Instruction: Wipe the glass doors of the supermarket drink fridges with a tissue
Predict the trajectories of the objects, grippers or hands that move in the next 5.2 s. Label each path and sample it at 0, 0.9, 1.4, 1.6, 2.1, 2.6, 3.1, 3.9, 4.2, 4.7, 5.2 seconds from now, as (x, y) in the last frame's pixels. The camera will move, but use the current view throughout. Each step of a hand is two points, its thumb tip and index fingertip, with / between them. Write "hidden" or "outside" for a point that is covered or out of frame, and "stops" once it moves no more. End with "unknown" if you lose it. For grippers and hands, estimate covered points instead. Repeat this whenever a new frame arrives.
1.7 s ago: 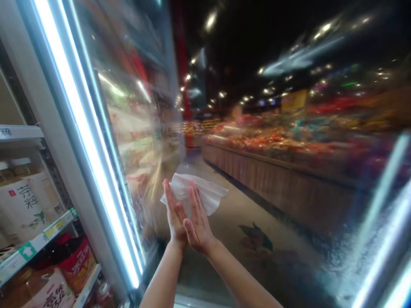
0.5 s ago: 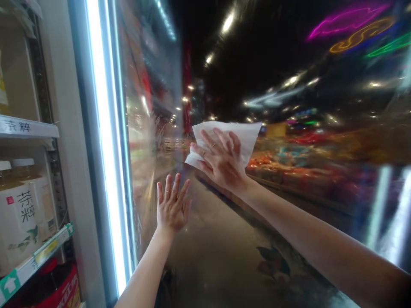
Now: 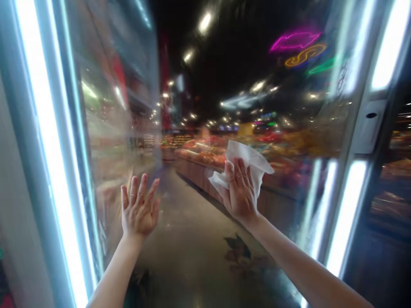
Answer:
white tissue: (241, 173) (282, 214) (305, 234) (300, 240) (237, 230) (204, 232) (198, 210) (216, 211) (245, 182) (227, 202) (211, 161)
left hand: (157, 199)/(156, 182) (186, 258)/(184, 242) (181, 274)/(180, 259) (183, 273)/(182, 259) (194, 275)/(194, 256) (165, 259)/(163, 243) (155, 261)/(152, 247) (165, 214)/(167, 197) (155, 211)/(156, 192) (163, 212)/(168, 195) (174, 192)/(180, 171)
right hand: (219, 194)/(223, 175) (254, 231)/(268, 217) (281, 242)/(303, 231) (276, 244)/(294, 232) (222, 241)/(224, 230) (190, 243)/(180, 229) (184, 226)/(179, 210) (200, 224)/(193, 206) (215, 196)/(215, 176) (211, 202)/(207, 184) (192, 173)/(186, 154)

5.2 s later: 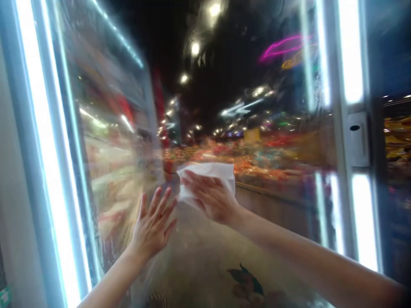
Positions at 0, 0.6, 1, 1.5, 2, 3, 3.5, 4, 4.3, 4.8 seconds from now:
white tissue: (207, 183) (171, 150) (162, 153) (188, 161) (234, 142) (287, 156) (240, 221) (229, 247) (225, 252) (214, 255)
left hand: (175, 216)/(177, 195) (141, 174)/(133, 150) (137, 183)/(129, 161) (145, 184)/(141, 162) (198, 175)/(198, 146) (229, 186)/(235, 157) (195, 230)/(193, 209) (195, 251)/(190, 230) (186, 257)/(179, 237) (179, 260)/(175, 241)
right hand: (190, 196)/(181, 178) (159, 166)/(149, 144) (152, 176)/(138, 156) (179, 176)/(165, 160) (217, 162)/(208, 141) (258, 172)/(265, 146) (214, 220)/(222, 198) (210, 244)/(217, 223) (204, 251)/(207, 229) (194, 253)/(198, 232)

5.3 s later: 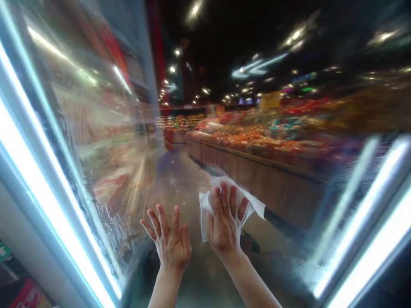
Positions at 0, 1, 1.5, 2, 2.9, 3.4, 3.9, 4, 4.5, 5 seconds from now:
white tissue: (229, 208) (325, 196) (330, 209) (275, 206) (190, 199) (201, 204) (216, 213) (225, 199) (282, 178) (290, 179)
left hand: (181, 222)/(176, 207) (232, 219)/(240, 200) (237, 215)/(246, 197) (213, 220)/(218, 203) (164, 222)/(161, 206) (159, 224)/(154, 208) (183, 215)/(179, 196) (188, 214)/(184, 196) (217, 208)/(216, 188) (221, 205)/(223, 184)
right hand: (209, 210)/(216, 191) (290, 197)/(314, 178) (303, 200)/(334, 182) (249, 205)/(267, 187) (174, 210)/(176, 191) (184, 209)/(181, 192) (200, 210)/(199, 192) (207, 204)/(210, 186) (248, 191)/(265, 170) (251, 183)/(274, 160)

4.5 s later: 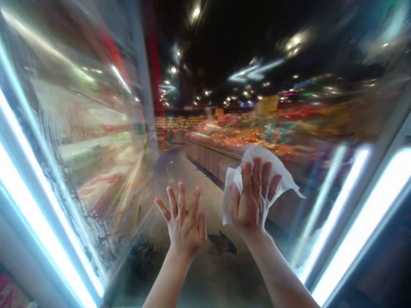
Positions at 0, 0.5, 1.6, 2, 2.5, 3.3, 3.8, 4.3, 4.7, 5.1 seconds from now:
white tissue: (259, 181) (265, 183) (153, 136) (143, 142) (172, 167) (273, 133) (291, 137) (247, 136) (209, 157) (190, 164)
left hand: (199, 210)/(196, 189) (203, 206)/(203, 186) (125, 167)/(118, 144) (123, 174)/(111, 150) (143, 179)/(130, 154) (208, 165)/(214, 136) (213, 167)/(223, 140) (192, 178)/(199, 152) (166, 182)/(165, 159) (154, 187)/(150, 165)
right hand: (229, 193)/(242, 174) (232, 186)/(250, 165) (138, 160)/(126, 131) (134, 161)/(117, 142) (162, 175)/(145, 160) (243, 150)/(242, 123) (267, 142)/(274, 111) (219, 155)/(219, 126) (195, 166)/(184, 141) (180, 178)/(161, 159)

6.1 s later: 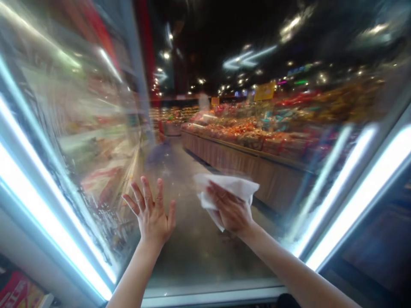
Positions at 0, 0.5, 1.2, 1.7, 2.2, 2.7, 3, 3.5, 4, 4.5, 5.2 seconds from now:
white tissue: (227, 195) (242, 213) (289, 211) (247, 188) (198, 209) (163, 196) (153, 194) (182, 182) (210, 192) (269, 158) (308, 160)
left hand: (171, 200)/(161, 181) (205, 218)/(205, 200) (210, 224)/(213, 208) (200, 220)/(205, 205) (162, 212)/(161, 199) (139, 213)/(135, 199) (133, 216)/(127, 200) (145, 210)/(137, 196) (168, 203)/(166, 187) (200, 188)/(203, 168) (208, 185)/(217, 164)
right hand: (211, 203)/(210, 189) (232, 213)/(233, 199) (265, 206)/(283, 192) (222, 202)/(235, 186) (182, 208)/(185, 193) (152, 207)/(146, 191) (144, 206)/(134, 188) (170, 195)/(166, 178) (197, 190)/(195, 172) (242, 171)/(255, 148) (269, 169)/(298, 146)

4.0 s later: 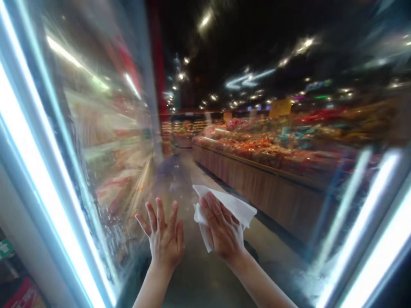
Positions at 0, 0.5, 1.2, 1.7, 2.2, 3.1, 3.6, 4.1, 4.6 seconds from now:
white tissue: (222, 214) (291, 182) (341, 188) (227, 159) (165, 139) (132, 140) (158, 136) (182, 144) (205, 172)
left hand: (177, 220)/(176, 204) (211, 208)/(215, 187) (220, 205)/(231, 185) (173, 175)/(174, 150) (132, 173)/(120, 150) (168, 145)/(141, 120) (192, 154)/(185, 119) (207, 166)/(217, 139) (220, 209)/(238, 187)
right hand: (208, 210)/(206, 191) (258, 194)/(274, 170) (291, 193)/(326, 171) (203, 164)/(198, 134) (155, 164)/(136, 142) (233, 152)/(247, 111) (270, 159)/(306, 119) (268, 166)/(306, 127) (264, 210)/(289, 180)

